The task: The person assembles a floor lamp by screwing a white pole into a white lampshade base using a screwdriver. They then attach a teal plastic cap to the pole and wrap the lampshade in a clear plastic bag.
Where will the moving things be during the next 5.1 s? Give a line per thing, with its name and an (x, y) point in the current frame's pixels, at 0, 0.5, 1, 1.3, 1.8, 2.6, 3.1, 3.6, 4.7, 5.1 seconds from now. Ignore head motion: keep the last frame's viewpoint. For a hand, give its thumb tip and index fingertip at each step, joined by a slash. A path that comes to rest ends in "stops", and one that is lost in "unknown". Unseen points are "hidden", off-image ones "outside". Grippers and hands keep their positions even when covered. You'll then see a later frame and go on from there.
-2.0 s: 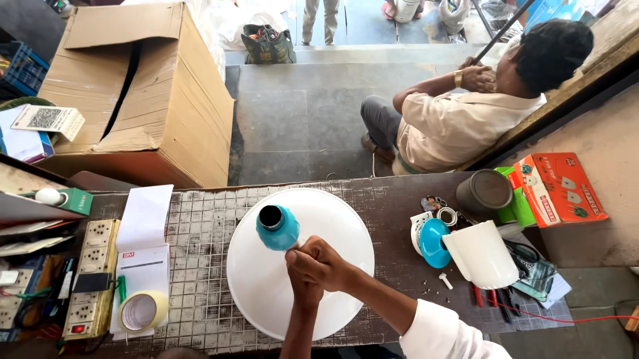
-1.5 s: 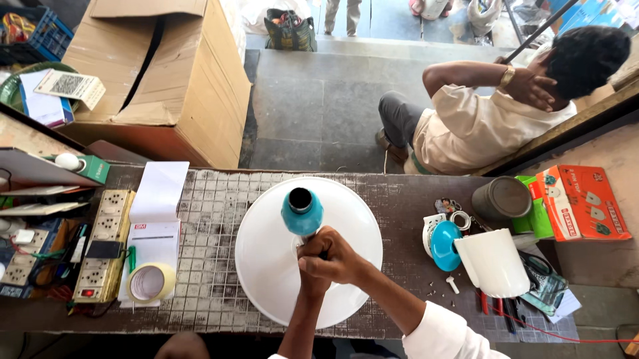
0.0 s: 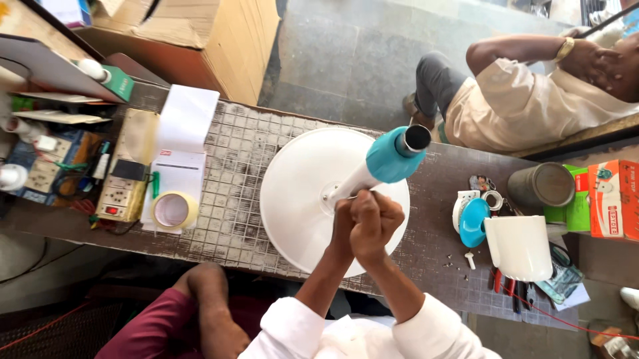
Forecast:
green-handled screwdriver with yellow shaft: hidden hidden hidden hidden hidden (351, 205) (341, 223) hidden (331, 213) (336, 213)
left hand: (378, 207)/(368, 218) (378, 213)/(374, 209) (368, 220)/(363, 211) (384, 202)/(372, 196) (372, 207)/(364, 208) (332, 219)/(329, 214) (329, 218)/(329, 214) (328, 224)/(328, 221) (331, 228)/(333, 222) (333, 231)/(335, 226)
right hand: (363, 196)/(356, 219) (355, 218)/(364, 233) (366, 187)/(363, 217) (380, 179)/(374, 209) (374, 186)/(365, 207) (361, 195)/(354, 210) (359, 227)/(361, 244) (386, 228)/(372, 229) (364, 205)/(343, 208) (369, 185)/(370, 209)

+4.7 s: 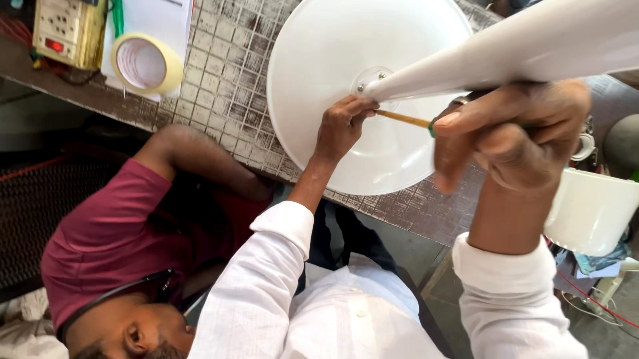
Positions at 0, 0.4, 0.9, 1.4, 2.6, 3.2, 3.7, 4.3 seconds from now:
green-handled screwdriver with yellow shaft: (424, 124) (416, 113) (388, 130) (407, 124) (410, 142) (443, 146) (429, 127) (433, 124)
left hand: (369, 108)/(375, 102) (368, 112)/(374, 106) (375, 113)/(376, 101) (400, 121)/(406, 118) (414, 141)/(415, 129) (383, 121)/(361, 82) (389, 108)/(363, 85) (391, 106)/(363, 84)
right hand: (506, 135)/(457, 126) (523, 88)/(487, 132) (518, 95)/(452, 123) (421, 134)/(375, 123) (487, 122)/(460, 144) (593, 93)/(542, 134) (561, 72)/(525, 113) (565, 68)/(530, 110)

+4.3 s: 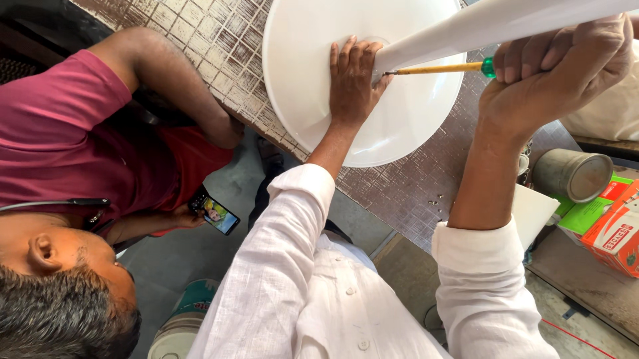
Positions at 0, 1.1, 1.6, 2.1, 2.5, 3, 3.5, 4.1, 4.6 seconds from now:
green-handled screwdriver with yellow shaft: (464, 68) hidden (476, 42) (479, 55) (482, 67) (433, 256) (397, 166) (415, 195) (415, 195)
left hand: (391, 78)/(377, 43) (398, 70)/(389, 33) (394, 63)/(385, 27) (395, 62)/(386, 23) (379, 71)/(377, 23) outside outside unknown
right hand: (605, 21)/(557, 64) outside outside (535, 27)/(537, 31) (533, 44)/(511, 73) (442, 288)/(436, 286) (341, 212)/(345, 211) outside unknown

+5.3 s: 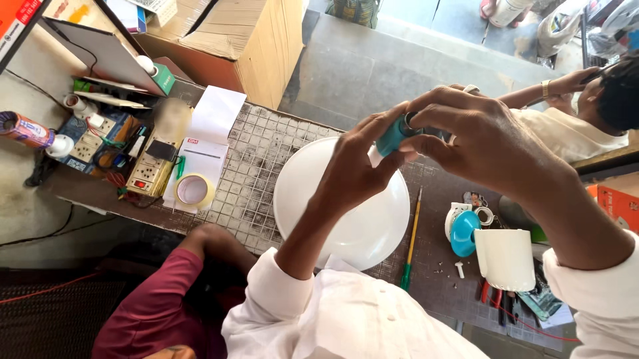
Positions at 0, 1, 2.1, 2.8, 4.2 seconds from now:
teal plastic pole cap: (395, 135) (390, 145) (402, 142) (433, 112) hidden
chrome inner tube: (411, 123) hidden (411, 139) hidden (390, 130)
left hand: (419, 152)/(406, 104) (414, 146)/(395, 142) (404, 140)/(378, 94) (451, 147)/(437, 97) (418, 128)/(374, 121)
right hand: (407, 144)/(407, 128) (408, 140)/(398, 121) (413, 151)/(412, 116) (400, 148)/(424, 103) (356, 152)/(364, 140)

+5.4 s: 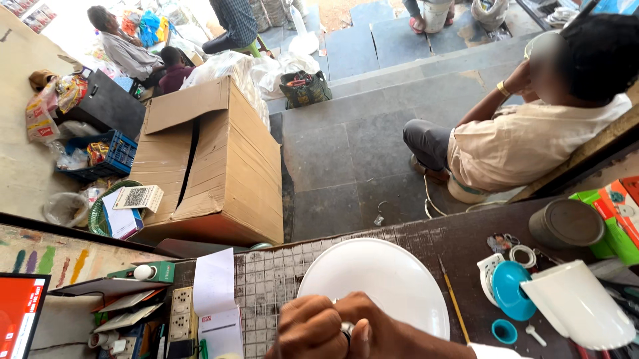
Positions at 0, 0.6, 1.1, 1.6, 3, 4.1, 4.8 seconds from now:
chrome inner tube: (345, 333) (359, 330) (405, 315) hidden (361, 273) stops
left hand: (363, 326)/(330, 345) outside/(384, 316) (402, 333)/(384, 329) (399, 326)/(392, 329) outside/(367, 333) outside outside
right hand: (348, 340)/(334, 319) outside/(401, 335) (433, 350)/(452, 334) unknown

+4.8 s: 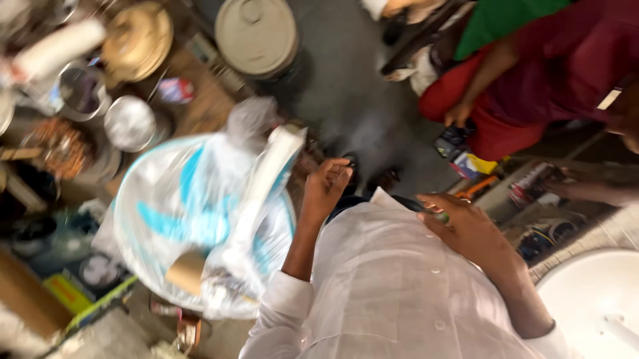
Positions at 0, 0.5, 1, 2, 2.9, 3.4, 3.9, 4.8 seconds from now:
clear plastic bag: hidden hidden outside (446, 8) (600, 328) outside outside outside
left hand: (352, 169)/(349, 160) (397, 9)/(396, 4) outside (443, 12)/(458, 1) (601, 281)/(617, 289) outside outside outside
right hand: (423, 216)/(424, 194) (442, 75)/(447, 66) (452, 53)/(459, 50) (449, 104)/(472, 90) (590, 352)/outside outside outside outside

